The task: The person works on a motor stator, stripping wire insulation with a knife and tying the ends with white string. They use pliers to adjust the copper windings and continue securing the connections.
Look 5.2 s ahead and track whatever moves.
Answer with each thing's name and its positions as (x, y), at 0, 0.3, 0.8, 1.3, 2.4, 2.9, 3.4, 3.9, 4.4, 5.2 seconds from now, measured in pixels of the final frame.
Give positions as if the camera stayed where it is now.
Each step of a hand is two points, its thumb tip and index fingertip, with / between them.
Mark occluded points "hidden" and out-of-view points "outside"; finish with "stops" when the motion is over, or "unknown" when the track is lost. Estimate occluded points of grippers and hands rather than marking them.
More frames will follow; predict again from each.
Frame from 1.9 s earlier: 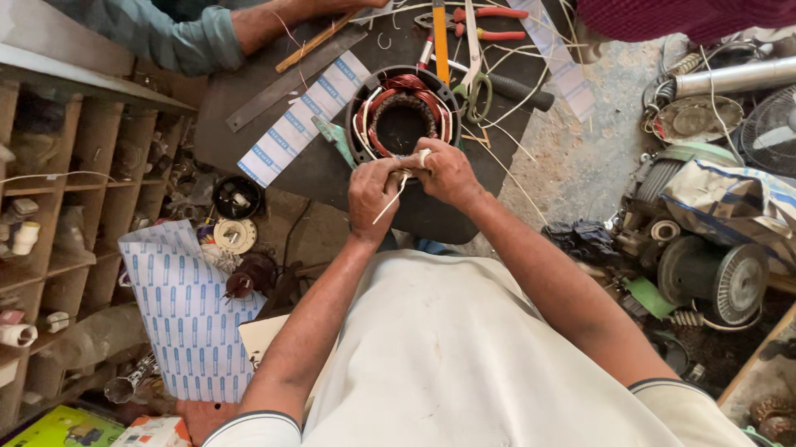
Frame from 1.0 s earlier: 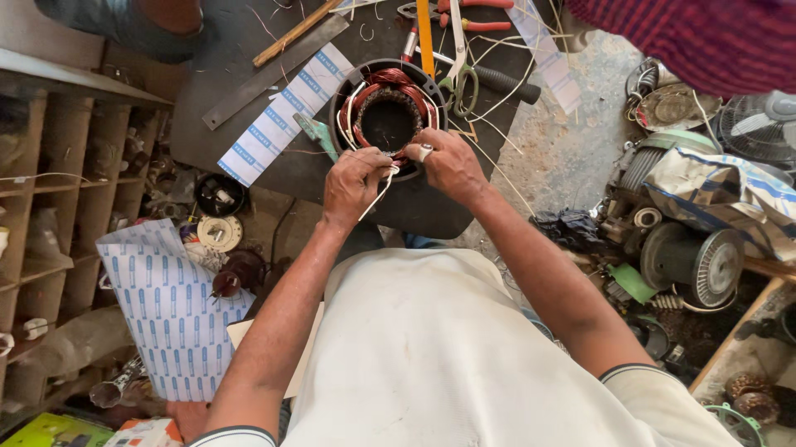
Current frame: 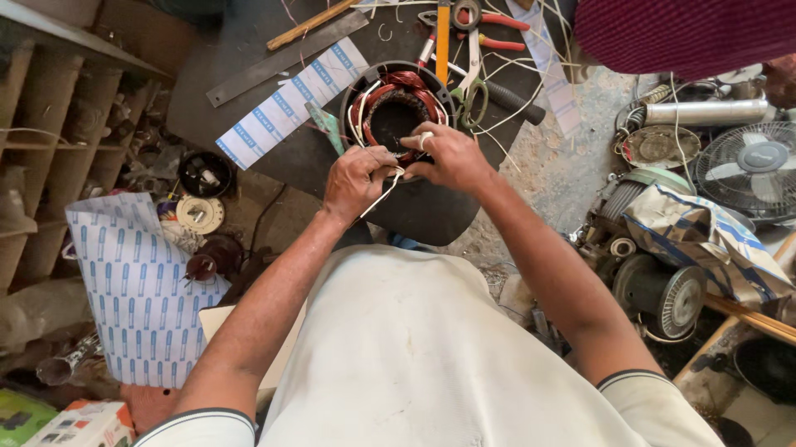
white insulation sleeve: (381, 196) (384, 195) (384, 194) (379, 186) (396, 178) (396, 184) (417, 163) (418, 160) (429, 159) (423, 183)
left hand: (393, 168)/(394, 162) (394, 168)/(394, 161) (396, 167)/(396, 159) (385, 166)/(391, 156) (393, 162)/(391, 159) (386, 156)/(390, 152) (392, 157)/(392, 159) (397, 159)/(396, 152) (395, 158)/(395, 152) (430, 112)/(431, 115)
right hand: (408, 177)/(405, 145) (412, 169)/(407, 155) (417, 169)/(408, 143) (398, 168)/(402, 161) (408, 167)/(400, 150) (390, 162)/(387, 139) (411, 155)/(405, 149) (442, 149)/(439, 143) (463, 140)/(463, 124) (494, 116)/(499, 106)

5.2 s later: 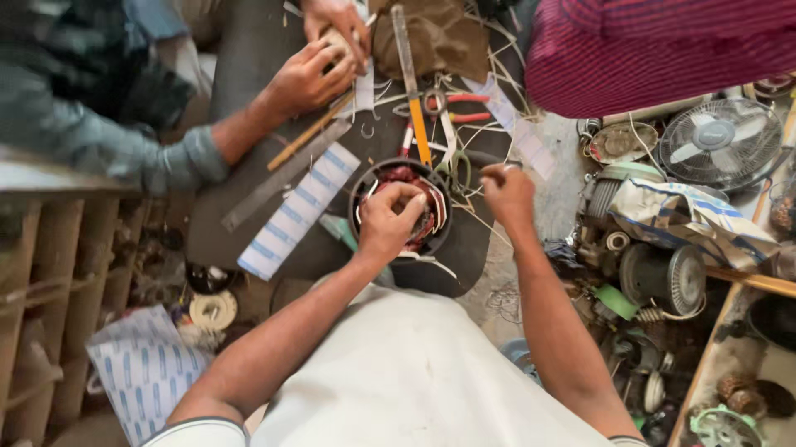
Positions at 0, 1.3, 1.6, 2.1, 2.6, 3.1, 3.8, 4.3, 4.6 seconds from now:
green-handled scissors: (453, 154) (475, 229) (459, 221) (462, 131) (443, 113) stops
long white insulation sleeve: hidden hidden hidden hidden hidden outside (611, 263) (576, 205) (580, 200)
left hand: (421, 197)/(421, 197) (420, 195)/(426, 193) (431, 203)/(432, 203) (419, 205)/(423, 204) (429, 245)/(433, 242) (480, 221)/(484, 219) (453, 235)/(457, 229) (474, 237)/(479, 231) (478, 237)/(482, 231)
right hand: (474, 179)/(475, 169) (469, 277)/(495, 266) (472, 267)/(485, 253) (474, 179)/(485, 164) (694, 437)/(741, 435) outside (532, 265)/(533, 263) (517, 217)/(515, 216) (516, 216)/(514, 215)

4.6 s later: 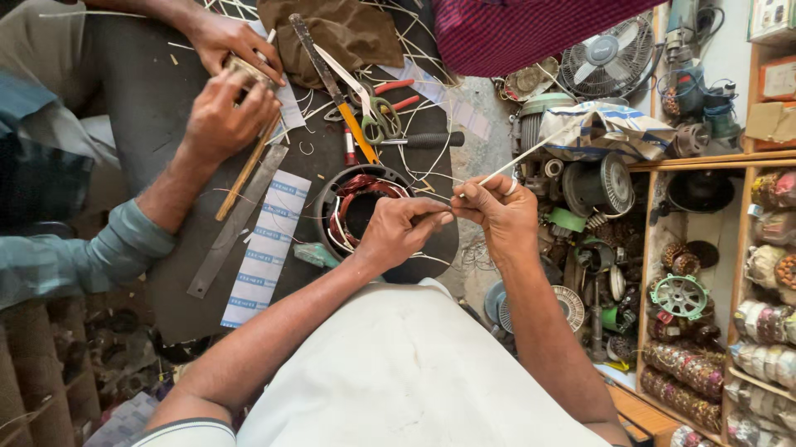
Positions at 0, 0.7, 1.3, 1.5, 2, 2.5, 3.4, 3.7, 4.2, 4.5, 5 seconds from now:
long white insulation sleeve: (522, 155) (520, 168) (495, 162) (511, 147) (493, 178) (472, 191) (464, 205) (457, 219) (458, 222) (454, 247) (434, 221)
left hand: (446, 218)/(447, 210) (447, 225)/(448, 215) (422, 236)/(423, 229) (424, 242)/(426, 229) (422, 226)/(422, 213) (397, 237)/(403, 230) (392, 244)/(393, 239) (393, 242)/(389, 237) (389, 248)/(395, 227) (385, 244)/(392, 222) (390, 244)/(392, 214)
right hand: (471, 186)/(469, 186) (466, 199)/(465, 198) (434, 222)/(436, 218) (435, 206)/(437, 200) (424, 211)/(423, 208) (409, 229)/(410, 222) (410, 234)/(411, 228) (400, 238)/(401, 231) (404, 240)/(406, 232) (402, 247)/(404, 239) (392, 246)/(392, 239)

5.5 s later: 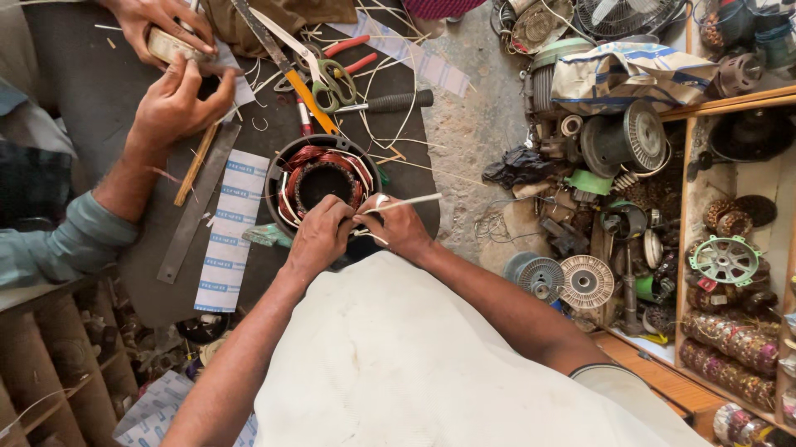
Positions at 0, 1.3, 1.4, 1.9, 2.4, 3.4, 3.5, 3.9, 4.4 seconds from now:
motor stator with copper windings: (323, 187) (317, 188) (317, 188) (318, 189) (307, 184) (331, 187) (331, 186) (322, 184) (315, 185)
long white insulation sleeve: (402, 204) (411, 198) (413, 197) (394, 203) (372, 216) (431, 213) (416, 212) (378, 233) (339, 250)
left hand: (353, 220)/(350, 215) (401, 213)/(394, 201) (397, 210)/(389, 198) (373, 212)/(371, 204) (348, 219)/(350, 215) (376, 214)/(378, 216) (370, 214)/(373, 214) (349, 201)/(346, 191) (331, 257)/(324, 235)
right hand: (356, 219)/(360, 214) (438, 188)/(439, 188) (440, 190)/(440, 191) (440, 196)/(441, 196) (411, 214)/(409, 209) (463, 203)/(465, 187) (408, 216)/(407, 198) (367, 221)/(363, 210) (347, 222)/(346, 218)

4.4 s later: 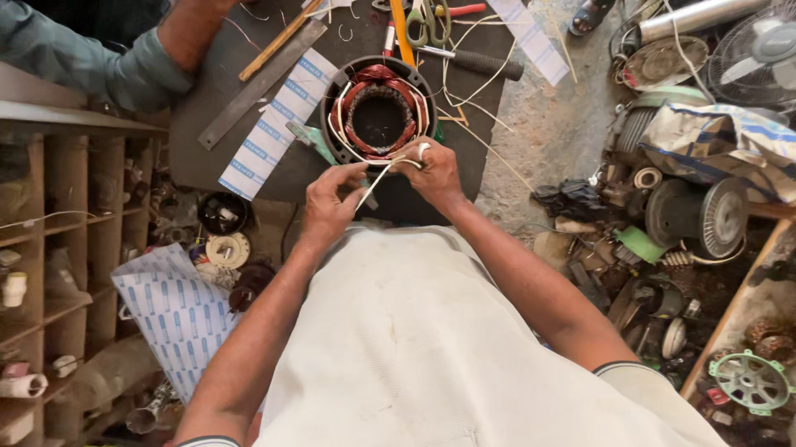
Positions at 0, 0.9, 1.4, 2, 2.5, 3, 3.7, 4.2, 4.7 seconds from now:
motor stator with copper windings: (378, 114) (379, 114) (375, 112) (375, 111) (376, 113) (376, 114) (372, 114) (377, 115) (394, 112)
long white insulation sleeve: (374, 186) (390, 132) (368, 153) (373, 151) (376, 152) (379, 168) (392, 161) hidden hidden
left hand: (365, 188)/(367, 164) (396, 97)/(390, 102) (373, 153)/(375, 143) (369, 152)/(371, 140) (374, 154)/(374, 137) (389, 171)/(378, 150) (378, 169)/(380, 161) (397, 146)/(402, 134) (405, 150)/(416, 146)
right hand: (393, 165)/(394, 159) (391, 151)/(389, 144) (393, 163)/(388, 157) (396, 160)/(398, 145) (405, 154)/(394, 147) (410, 155)/(390, 148) (394, 158)/(390, 158) (393, 168)/(391, 161) (418, 155)/(420, 138)

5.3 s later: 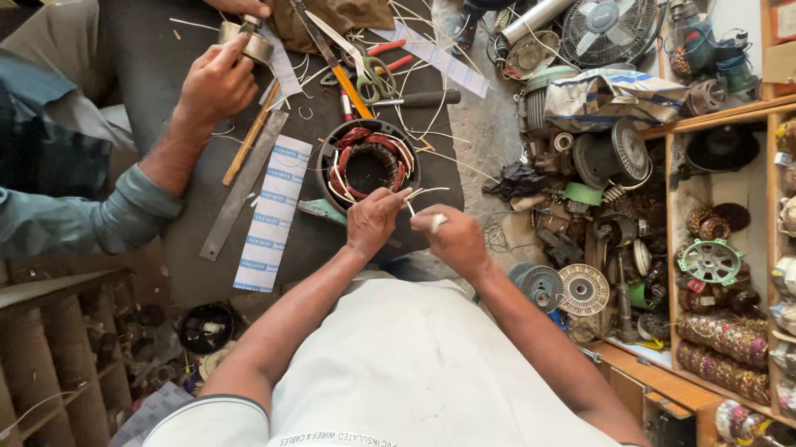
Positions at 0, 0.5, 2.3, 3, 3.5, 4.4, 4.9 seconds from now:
motor stator with copper windings: (368, 169) (372, 165) (357, 176) (350, 184) (366, 181) (375, 185) (372, 185)
white insulation sleeve: (430, 190) (431, 176) (408, 218) stops
left hand: (402, 201)/(409, 189) (409, 200)/(411, 186) (377, 240)/(342, 226) (379, 247)/(313, 235) (387, 244)/(326, 229) (313, 215)/(313, 160) (296, 256)/(276, 245)
right hand: (422, 224)/(414, 217) (434, 207)/(438, 204) outside (381, 170)/(379, 156) (389, 171)/(392, 142) (403, 196)/(421, 199) (426, 229)/(431, 216)

